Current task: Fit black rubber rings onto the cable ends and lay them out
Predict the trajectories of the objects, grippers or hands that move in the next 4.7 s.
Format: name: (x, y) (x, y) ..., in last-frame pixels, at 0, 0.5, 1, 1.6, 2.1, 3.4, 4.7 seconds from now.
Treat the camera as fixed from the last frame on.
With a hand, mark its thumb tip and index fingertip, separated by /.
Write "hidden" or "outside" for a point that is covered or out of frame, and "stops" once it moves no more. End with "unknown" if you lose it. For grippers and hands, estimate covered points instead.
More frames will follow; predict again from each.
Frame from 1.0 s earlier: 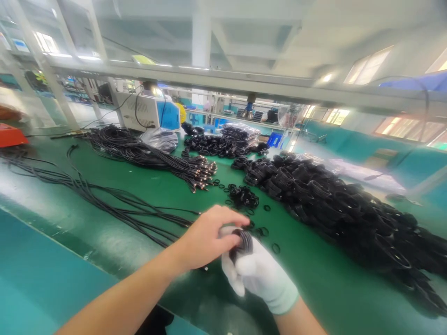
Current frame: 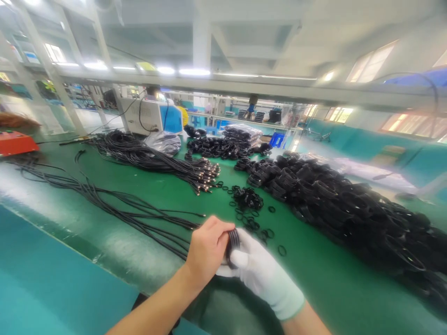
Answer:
black cable: (232, 246) (237, 248) (234, 245) (249, 235) (227, 237) (234, 242) (307, 236)
left hand: (224, 229)/(237, 227) (227, 240)/(239, 227) (229, 239)/(238, 226) (219, 217)/(222, 211) (219, 231)/(233, 227) (227, 231)/(239, 225) (228, 228)/(230, 223)
right hand: (235, 253)/(224, 232) (243, 234)/(219, 253) (235, 241)/(226, 241) (258, 238)/(242, 230) (228, 245)/(222, 236) (245, 252)/(234, 224) (323, 243)/(313, 222)

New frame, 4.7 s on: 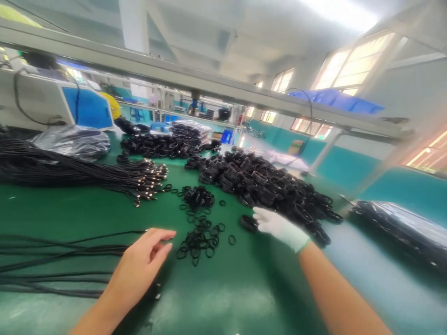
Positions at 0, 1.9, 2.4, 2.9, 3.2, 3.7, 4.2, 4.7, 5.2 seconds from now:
black cable: hidden outside outside outside (44, 230) (156, 274) (166, 267) (167, 297) (195, 265)
left hand: (171, 244)/(175, 235) outside outside outside (55, 224)/(76, 219) (164, 253)/(158, 265) (151, 279)/(155, 281) (165, 268)/(155, 269) unknown
right hand: (260, 226)/(253, 209) (141, 298)/(140, 283) (124, 283)/(126, 292) (114, 260)/(122, 252) (84, 326)/outside (149, 300)/outside (215, 211)/(204, 220) (169, 278)/(138, 295) (195, 233)/(187, 241)

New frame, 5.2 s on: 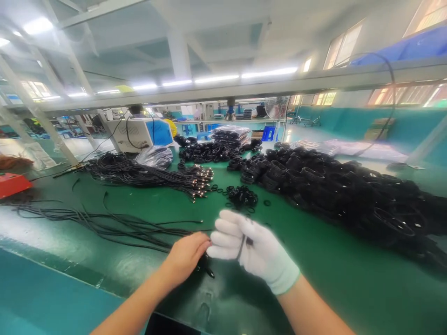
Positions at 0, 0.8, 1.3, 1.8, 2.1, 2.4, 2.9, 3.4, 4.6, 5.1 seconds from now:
black cable: (242, 248) (235, 253) (222, 279) (234, 250) (225, 264) (214, 293) (232, 246) (228, 250) (163, 299) (169, 308)
right hand: (240, 221)/(234, 228) (240, 231)/(228, 230) (218, 267)/(202, 269) (235, 226)/(222, 221) (217, 251)/(207, 246) (210, 282)/(193, 285) (234, 224)/(224, 215) (226, 229)/(219, 221) (144, 305)/(135, 319) unknown

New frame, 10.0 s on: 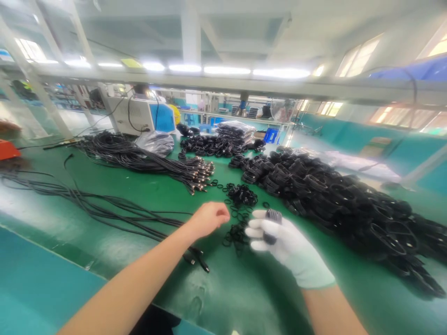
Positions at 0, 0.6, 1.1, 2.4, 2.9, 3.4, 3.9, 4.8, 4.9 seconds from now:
black cable: (272, 226) (269, 227) (262, 225) (238, 245) (255, 243) (249, 246) (234, 234) (229, 240) (230, 241)
black rubber ring: hidden (233, 216) (244, 223) (240, 265) (240, 241) hidden hidden hidden hidden
left hand: (227, 218)/(228, 220) (231, 215)/(230, 220) (241, 224)/(239, 231) (238, 274)/(238, 245) (231, 247)/(231, 254) (242, 231)/(251, 222) (233, 219)/(238, 216) (220, 235)/(231, 228) (219, 234)/(232, 230)
right hand: (261, 222)/(257, 214) (255, 223)/(254, 216) (247, 226)/(250, 217) unknown

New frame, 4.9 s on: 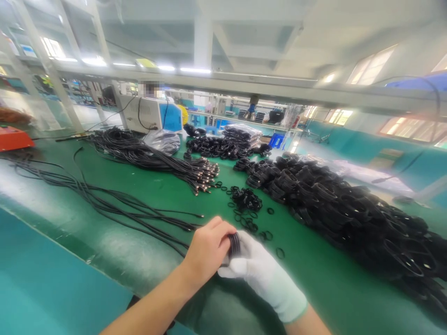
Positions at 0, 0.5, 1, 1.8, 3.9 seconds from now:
black cable: (233, 247) (240, 246) (237, 241) (294, 224) hidden
left hand: (223, 238)/(236, 235) (231, 236)/(240, 221) (228, 226)/(232, 216) (223, 224)/(225, 224) (132, 239)/(134, 242)
right hand: (231, 266)/(225, 236) (248, 240)/(225, 246) (240, 247)/(230, 233) (300, 219)/(300, 216) unknown

